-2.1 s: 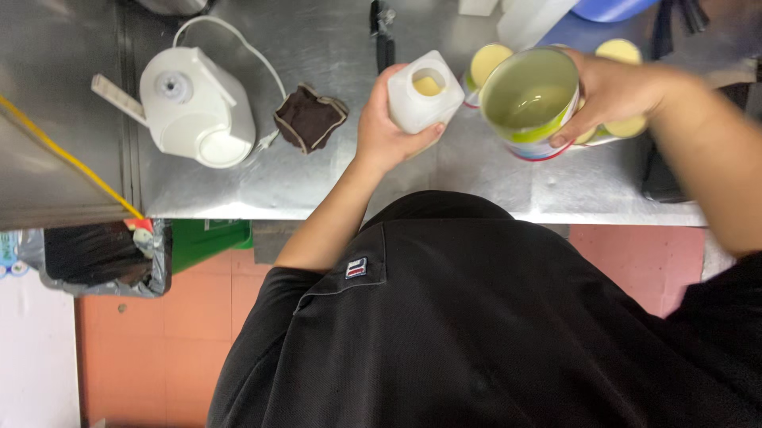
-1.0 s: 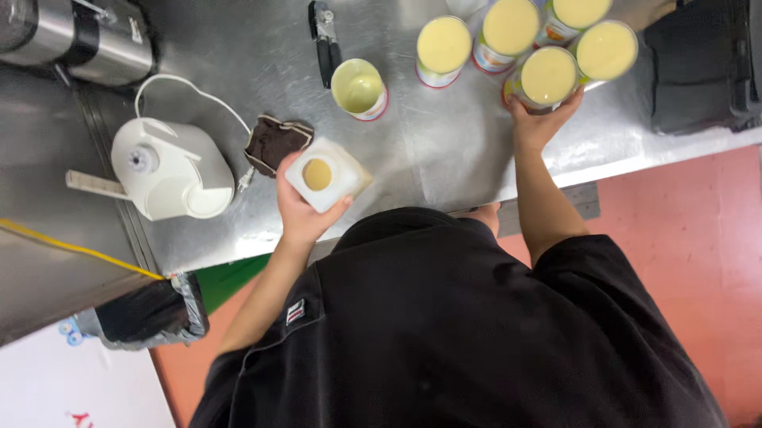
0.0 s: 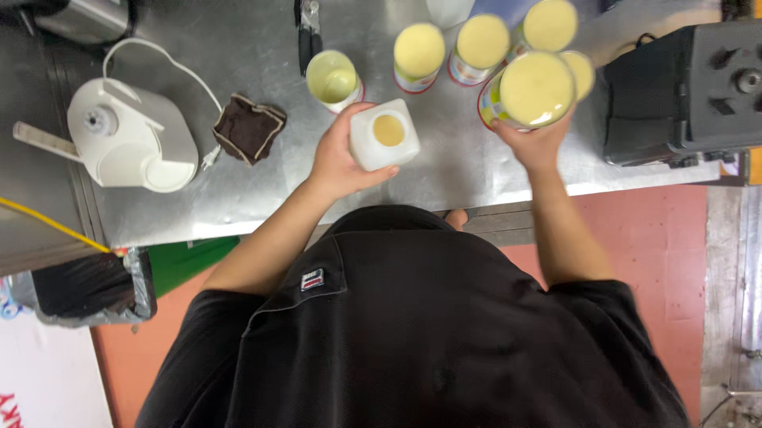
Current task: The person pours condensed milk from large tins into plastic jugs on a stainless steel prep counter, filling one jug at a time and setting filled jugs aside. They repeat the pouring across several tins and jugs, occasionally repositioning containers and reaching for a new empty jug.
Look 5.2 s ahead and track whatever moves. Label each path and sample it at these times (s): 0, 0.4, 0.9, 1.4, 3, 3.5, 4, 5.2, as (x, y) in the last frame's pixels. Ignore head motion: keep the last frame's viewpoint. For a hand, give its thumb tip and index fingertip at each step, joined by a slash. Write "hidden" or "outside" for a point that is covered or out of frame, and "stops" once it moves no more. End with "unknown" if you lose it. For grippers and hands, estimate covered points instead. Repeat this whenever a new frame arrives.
square translucent plastic jug: (383, 136) (447, 115) (468, 99) (471, 106) (465, 102) (457, 102) (454, 95) (457, 94)
large condensed milk tin with green label: (529, 93) (588, 63) (600, 40) (614, 53) (602, 5) (587, 3) (571, 0) hidden
left hand: (395, 170)/(373, 107) (447, 160)/(438, 74) (468, 148)/(463, 54) (474, 153)/(470, 59) (473, 146)/(464, 57) (465, 146)/(455, 55) (460, 140)/(451, 52) (463, 143)/(455, 47)
right hand: (486, 115)/(552, 63) (544, 133)/(619, 7) (586, 121)/outside (591, 125)/(617, 23) (622, 77)/outside unknown

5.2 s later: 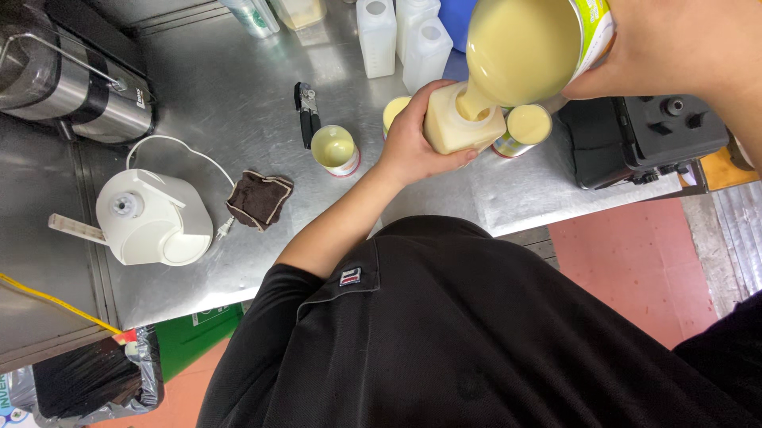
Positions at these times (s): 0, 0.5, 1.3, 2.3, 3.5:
square translucent plastic jug: (463, 119) (464, 119) (469, 109) (462, 100) (406, 143)
large condensed milk tin with green label: hidden (539, 45) (543, 47) (553, 53) (497, 155)
left hand: (474, 156)/(456, 85) (476, 155)/(457, 84) (481, 146)/(459, 75) (480, 135)/(447, 69) (426, 170)/(389, 119)

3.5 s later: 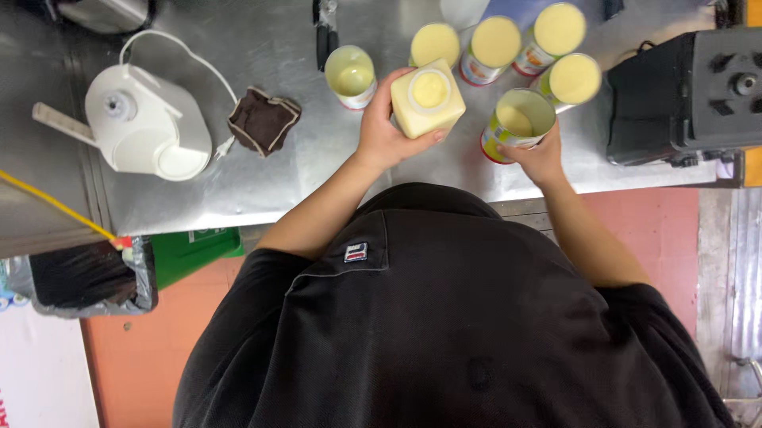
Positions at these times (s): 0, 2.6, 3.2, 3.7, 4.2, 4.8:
large condensed milk tin with green label: (518, 125) (469, 122) stops

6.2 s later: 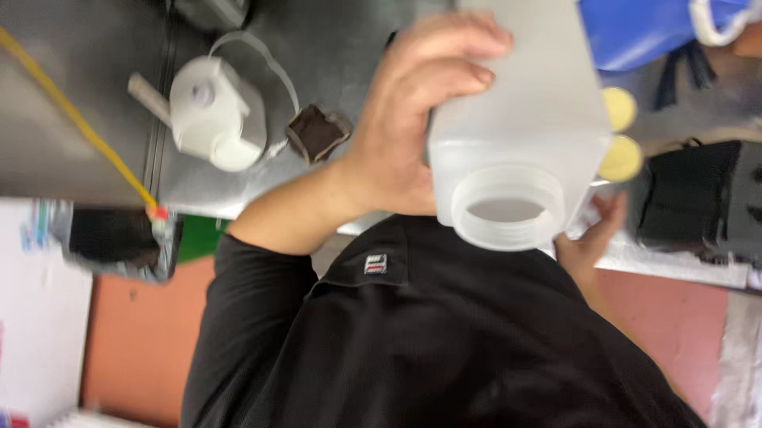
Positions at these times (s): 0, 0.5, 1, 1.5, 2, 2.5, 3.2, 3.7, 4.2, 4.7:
square translucent plastic jug: (518, 125) (614, 392) outside outside outside outside outside outside outside (440, 158)
left hand: (513, 185)/(479, 89) (607, 424)/outside (562, 372)/(637, 361) (562, 351)/(620, 329) (552, 323)/(602, 305) (524, 298)/(571, 274) (503, 319)/(557, 307) (515, 368)/(583, 361) (501, 346)/(573, 332) (455, 226)/(474, 148)
right hand: (545, 213)/(618, 181) outside outside outside outside outside outside outside outside (542, 257)/(604, 239)

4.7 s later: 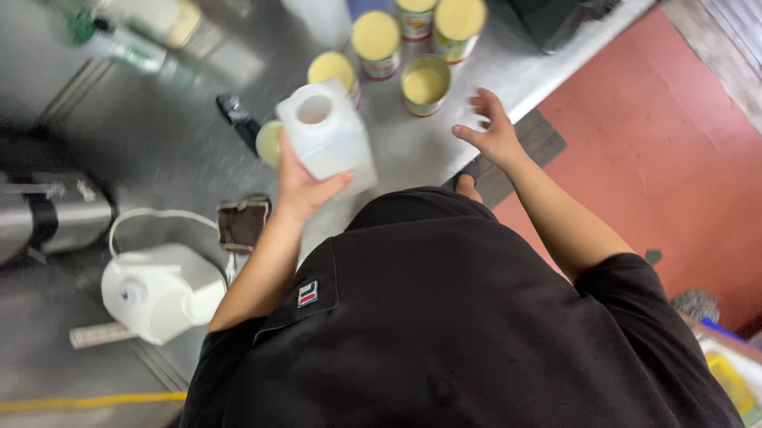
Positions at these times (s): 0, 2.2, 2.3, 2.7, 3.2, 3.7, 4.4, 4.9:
large condensed milk tin with green label: (425, 86) hidden hidden outside outside outside outside outside
square translucent plastic jug: (327, 137) (426, 2) (428, 1) outside outside outside (420, 18) (423, 18)
left hand: (349, 177)/(305, 111) (448, 58)/outside (449, 57)/outside (448, 47)/outside (450, 36)/outside (442, 40)/outside (442, 48)/outside (446, 48)/outside

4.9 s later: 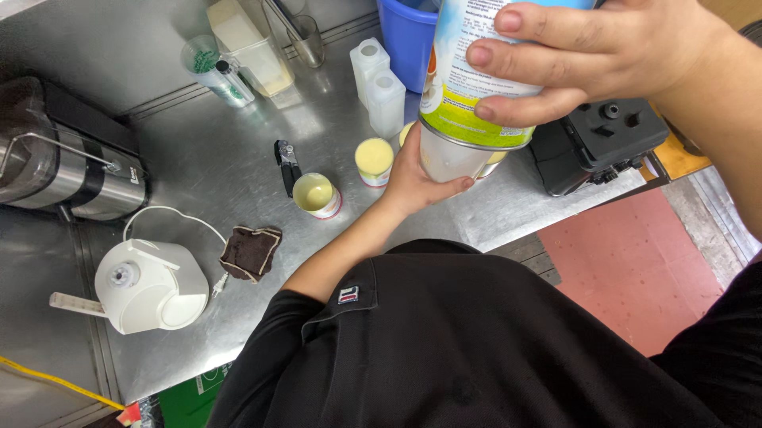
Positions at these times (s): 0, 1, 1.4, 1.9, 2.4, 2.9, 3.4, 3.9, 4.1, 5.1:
large condensed milk tin with green label: (494, 65) (495, 68) (496, 71) (496, 71) (479, 75) (485, 77) (482, 85) stops
square translucent plastic jug: (458, 158) (459, 163) (458, 163) (459, 163) (445, 168) (455, 170) (454, 173) (456, 172) (456, 173) (454, 165)
left hand: (470, 183)/(439, 115) (469, 186)/(439, 122) (471, 186)/(441, 121) (472, 185)/(441, 121) (464, 185)/(436, 119) (468, 189)/(439, 127) (467, 192)/(437, 131) (470, 190)/(439, 129) (471, 190)/(440, 128) (473, 185)/(442, 123)
right hand: (515, 57)/(486, 100) (513, 54)/(485, 110) (513, 65)/(486, 109) (513, 63)/(486, 109) (502, 64)/(463, 114) (502, 67)/(464, 114) (497, 85)/(468, 121) (499, 93)/(471, 120) (502, 88)/(474, 121) (515, 83)/(481, 109)

